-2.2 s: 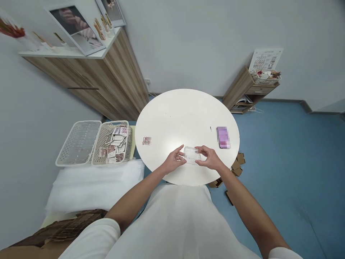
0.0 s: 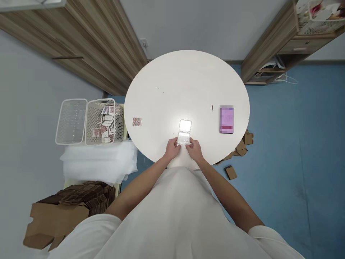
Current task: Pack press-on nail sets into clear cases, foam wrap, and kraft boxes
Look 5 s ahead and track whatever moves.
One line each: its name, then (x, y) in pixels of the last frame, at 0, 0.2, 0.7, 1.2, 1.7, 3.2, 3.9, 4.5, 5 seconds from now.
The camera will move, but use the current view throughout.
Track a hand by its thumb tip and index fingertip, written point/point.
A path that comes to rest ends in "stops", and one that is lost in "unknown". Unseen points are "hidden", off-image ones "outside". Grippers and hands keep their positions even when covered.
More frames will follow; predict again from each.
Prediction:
clear plastic hinged case: (184, 133) (184, 131) (184, 131) (184, 131) (184, 131) (184, 131) (184, 131) (172, 137) (170, 141)
press-on nail set card: (137, 122) (137, 122) (137, 122) (137, 122) (139, 122) (184, 137) (183, 137) (171, 142) (168, 148)
right hand: (187, 146)/(187, 139) (187, 145)/(188, 137) (188, 145)/(191, 137) (161, 142)/(163, 135) (144, 127)/(145, 118) (188, 144)/(188, 133) (186, 145)/(190, 131) (175, 147)/(180, 137) (176, 139)/(177, 133)

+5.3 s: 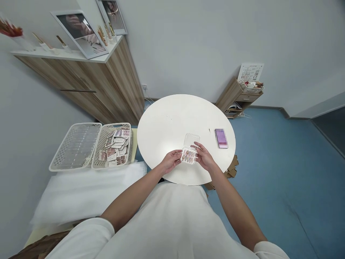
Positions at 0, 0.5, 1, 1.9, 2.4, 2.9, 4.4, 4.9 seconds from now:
clear plastic hinged case: (190, 150) (190, 149) (191, 155) (171, 153) (154, 146) (148, 137) stops
press-on nail set card: (189, 156) (189, 155) (191, 156) (171, 153) (154, 146) hidden (148, 136) (148, 136)
left hand: (182, 155)/(182, 152) (182, 155)/(182, 151) (182, 154)/(184, 153) (166, 159)/(165, 153) (152, 150)/(150, 146) (147, 141)/(144, 137) (157, 186)/(153, 179) (95, 246)/(91, 237)
right hand: (197, 148)/(194, 143) (200, 149)/(195, 146) (197, 156)/(197, 148) (175, 157)/(179, 153) (157, 152)/(161, 146) (150, 143)/(152, 138) (163, 177)/(160, 173) (116, 220)/(112, 210)

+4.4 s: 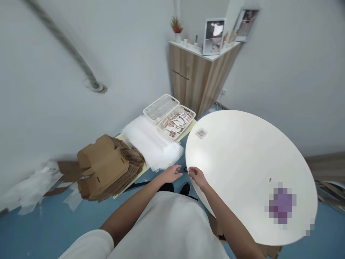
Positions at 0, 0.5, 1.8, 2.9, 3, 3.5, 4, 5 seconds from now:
kraft cardboard mailer box: (101, 165) (101, 165) (95, 160) (193, 156) (207, 161) (231, 173) (228, 172) (224, 174)
left hand: (183, 175)/(183, 167) (135, 169)/(136, 162) (95, 185)/(102, 185) (169, 165)/(164, 153) (182, 166)/(181, 157) (210, 171)/(212, 166) (210, 179)/(212, 167) (206, 178)/(220, 170)
right hand: (190, 173)/(189, 168) (149, 167)/(151, 160) (111, 177)/(118, 163) (215, 178)/(217, 169) (229, 186)/(230, 177) (248, 201)/(245, 195) (248, 194)/(252, 189) (232, 189)/(244, 182)

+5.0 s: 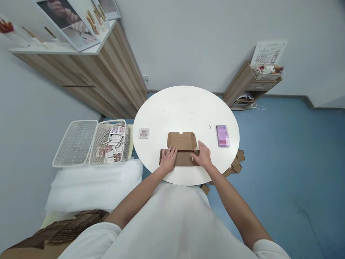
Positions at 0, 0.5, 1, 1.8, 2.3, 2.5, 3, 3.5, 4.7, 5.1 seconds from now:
kraft cardboard mailer box: (182, 150) (181, 151) (179, 152) (179, 152) (184, 149) (186, 149) (188, 149) (188, 149) (190, 140) (190, 140)
left hand: (173, 165)/(178, 150) (167, 168)/(157, 154) (167, 162)/(165, 159) (166, 162)/(166, 159) (180, 169)/(175, 147) (181, 168)/(176, 147) (186, 170)/(178, 148) (182, 166)/(179, 158) (182, 157)/(176, 151) (175, 160)/(170, 155)
right hand: (193, 156)/(197, 143) (190, 168)/(188, 151) (184, 169)/(185, 152) (186, 172)/(184, 152) (193, 168)/(191, 149) (199, 160)/(206, 148) (200, 156)/(200, 151) (200, 157)/(200, 153) (200, 156)/(202, 151) (203, 160)/(207, 153)

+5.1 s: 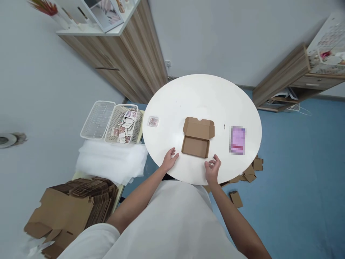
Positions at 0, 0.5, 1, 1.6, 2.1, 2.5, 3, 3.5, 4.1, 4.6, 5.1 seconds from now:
white foam wrap sheet: (112, 160) (112, 160) (112, 160) (112, 160) (112, 160) (109, 162) (115, 161) (116, 160) (156, 128) (174, 139) (173, 136)
left hand: (177, 154)/(174, 148) (149, 135)/(148, 132) (149, 128)/(147, 124) (149, 128)/(149, 124) (148, 130)/(148, 125) (129, 161)/(126, 155) (120, 164)/(106, 167) (116, 164)/(111, 166) (140, 147)/(130, 142) (156, 145)/(152, 137) (151, 130)/(156, 119)
right hand: (206, 162)/(214, 155) (164, 145)/(166, 142) (155, 131)/(160, 127) (150, 130)/(157, 123) (149, 133)/(158, 124) (132, 158)/(132, 152) (128, 158)/(124, 152) (118, 162)/(117, 159) (164, 137)/(165, 135) (174, 149)/(178, 143) (171, 154)/(172, 145)

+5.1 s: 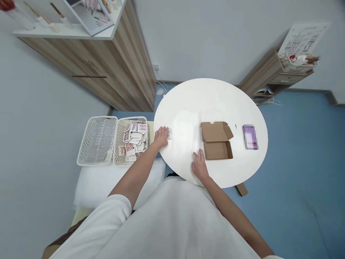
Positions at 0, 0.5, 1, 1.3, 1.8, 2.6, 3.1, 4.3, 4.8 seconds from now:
clear plastic hinged case: (168, 133) (182, 149) (188, 151) (187, 152) (186, 154) hidden hidden hidden hidden
press-on nail set card: (168, 133) (182, 149) (185, 151) (187, 152) (186, 154) hidden hidden hidden hidden
white foam wrap sheet: (186, 142) (187, 143) (187, 143) (188, 144) (187, 143) (187, 142) (182, 142) (178, 145) (184, 144)
left hand: (165, 141)/(169, 129) (181, 156)/(184, 144) (185, 164)/(186, 152) (180, 166)/(181, 161) (179, 157)/(179, 158) (184, 163)/(186, 156) (183, 154)/(183, 145) (174, 156)/(167, 152) (182, 157)/(182, 154)
right hand: (195, 163)/(193, 154) (197, 166)/(195, 158) (193, 164)/(191, 165) (192, 163)/(189, 164) (191, 160)/(190, 161) (188, 164)/(184, 158) (185, 151)/(184, 148) (188, 154)/(187, 150) (186, 153)/(186, 153)

